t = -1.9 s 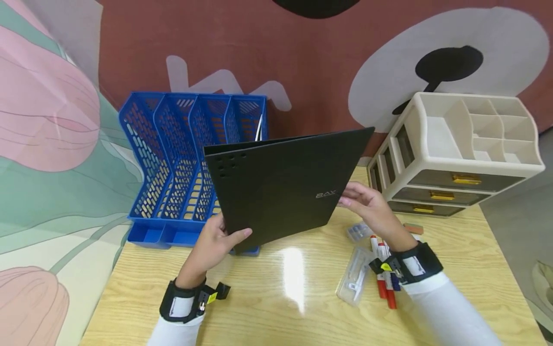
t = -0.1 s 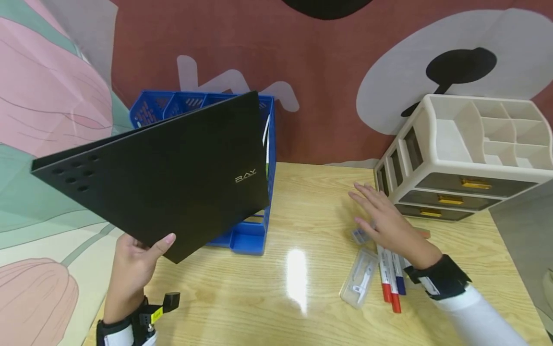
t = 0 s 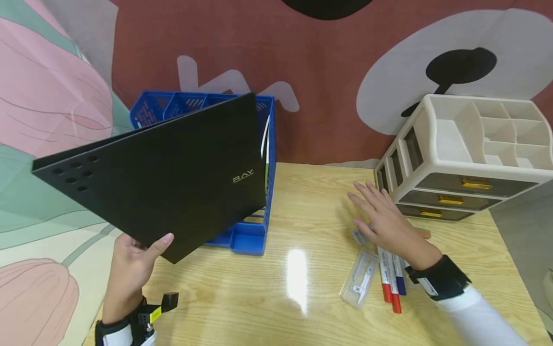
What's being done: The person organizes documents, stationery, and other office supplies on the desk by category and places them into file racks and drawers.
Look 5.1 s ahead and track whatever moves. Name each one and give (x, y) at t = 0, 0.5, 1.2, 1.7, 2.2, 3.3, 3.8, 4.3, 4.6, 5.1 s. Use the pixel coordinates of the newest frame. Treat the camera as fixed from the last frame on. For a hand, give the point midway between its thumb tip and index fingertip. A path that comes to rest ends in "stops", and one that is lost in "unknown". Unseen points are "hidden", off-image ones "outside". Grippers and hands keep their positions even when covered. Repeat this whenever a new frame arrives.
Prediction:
black folder: (171, 176) (147, 173) (138, 165) (150, 157) (165, 147) (183, 129) (192, 132) (197, 141) (199, 145) (207, 146)
left hand: (171, 228) (155, 227) (150, 219) (163, 208) (177, 198) (197, 180) (208, 180) (211, 187) (214, 189) (223, 192)
right hand: (355, 208) (354, 211) (347, 225) (350, 229) (355, 229) (371, 232) (372, 232) (374, 234) stops

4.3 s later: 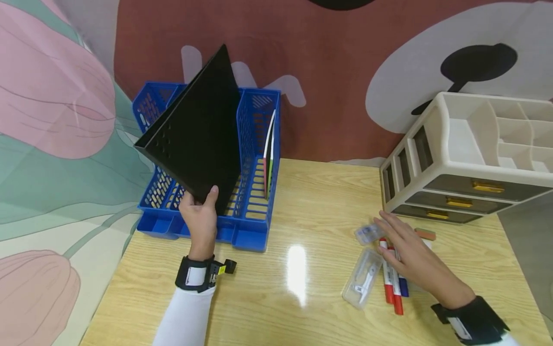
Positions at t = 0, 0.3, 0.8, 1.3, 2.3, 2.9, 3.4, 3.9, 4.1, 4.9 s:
black folder: (200, 135) (202, 140) (210, 141) (216, 145) stops
left hand: (214, 182) (217, 185) (226, 188) (226, 187) (235, 194) (230, 188) (224, 187) (229, 187) (230, 186) (208, 179)
right hand: (379, 235) (379, 236) (378, 237) (378, 238) (379, 239) (383, 241) (384, 242) (387, 240) (388, 240) (400, 242)

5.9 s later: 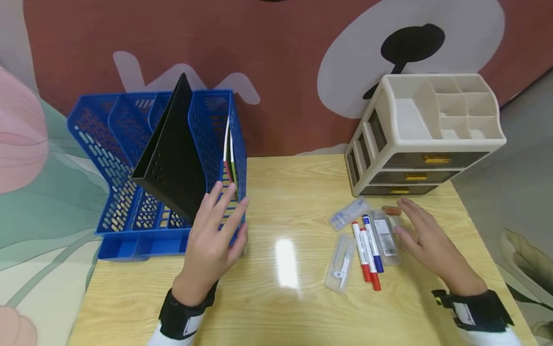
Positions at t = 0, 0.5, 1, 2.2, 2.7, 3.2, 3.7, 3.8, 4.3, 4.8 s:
clear plastic compass case: (340, 262) (340, 262) (340, 262) hidden hidden hidden (304, 251) (299, 247) (288, 235) (284, 232)
small clear bluish plastic case: (349, 214) (349, 214) (349, 214) (349, 214) (349, 214) (342, 207) (323, 199) (320, 197) (310, 190) (307, 186)
red-capped white marker: (361, 252) (361, 252) (361, 252) (361, 252) (361, 252) (344, 245) (322, 231) (317, 227) (304, 217) (299, 211)
red-capped white marker: (370, 259) (370, 259) (370, 259) (371, 261) (373, 261) (353, 252) (330, 235) (325, 230) (312, 219) (306, 213)
blue-capped white marker: (372, 243) (372, 243) (372, 243) (373, 243) (372, 242) (357, 241) (340, 240) (336, 239) (323, 232) (319, 229)
clear plastic box with white label: (385, 236) (385, 236) (385, 236) (384, 234) (381, 232) (368, 234) (349, 233) (346, 233) (334, 228) (330, 225)
left hand: (249, 212) (283, 221) (325, 246) (374, 281) (371, 276) (355, 267) (334, 252) (329, 247) (317, 233) (312, 223)
right hand: (398, 216) (413, 206) (392, 219) (385, 220) (380, 221) (367, 223) (348, 221) (344, 221) (333, 215) (334, 208)

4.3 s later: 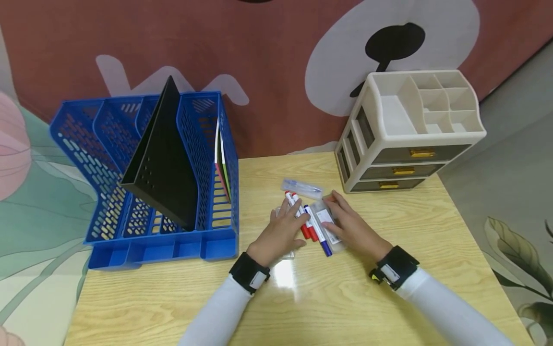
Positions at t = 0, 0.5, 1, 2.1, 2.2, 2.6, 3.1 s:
left hand: (311, 231) (306, 221) (298, 210) (280, 215) stops
right hand: (326, 212) (326, 206) (358, 198) (439, 156) (441, 155) (436, 151) (434, 154)

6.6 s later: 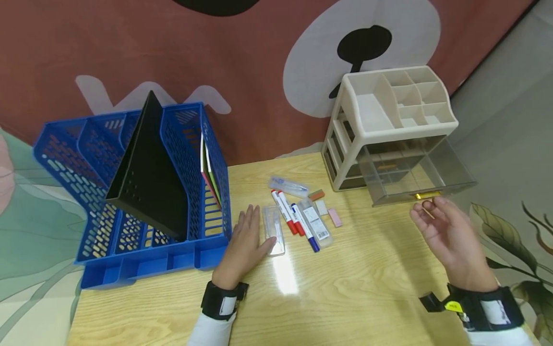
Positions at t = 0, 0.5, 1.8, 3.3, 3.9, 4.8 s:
red-capped white marker: (284, 212) (284, 212) (282, 210) (284, 207) (312, 206) (388, 171)
translucent drawer with gold handle: (415, 173) (400, 174) stops
right hand: (435, 203) (391, 214) (290, 223) (300, 224) (312, 216) (385, 182)

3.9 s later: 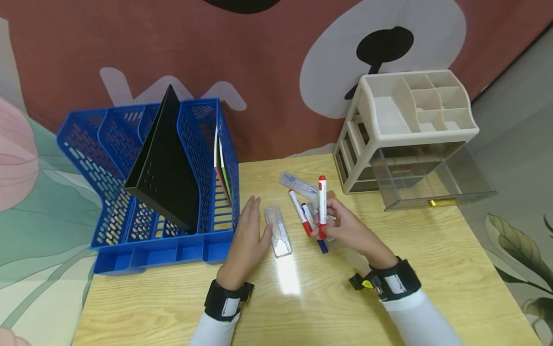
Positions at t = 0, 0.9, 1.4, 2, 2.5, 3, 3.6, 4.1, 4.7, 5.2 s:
red-capped white marker: (322, 207) (404, 176) (436, 157) (424, 166) (420, 170) (402, 173) (394, 175) (390, 176) (387, 177) hidden
left hand: (268, 211) (294, 228) (298, 233) (303, 240) (298, 247) (292, 251) (283, 251) unknown
right hand: (322, 217) (400, 187) (434, 168) (437, 175) (425, 177) (406, 181) (398, 180) (399, 173) (409, 164) (374, 173)

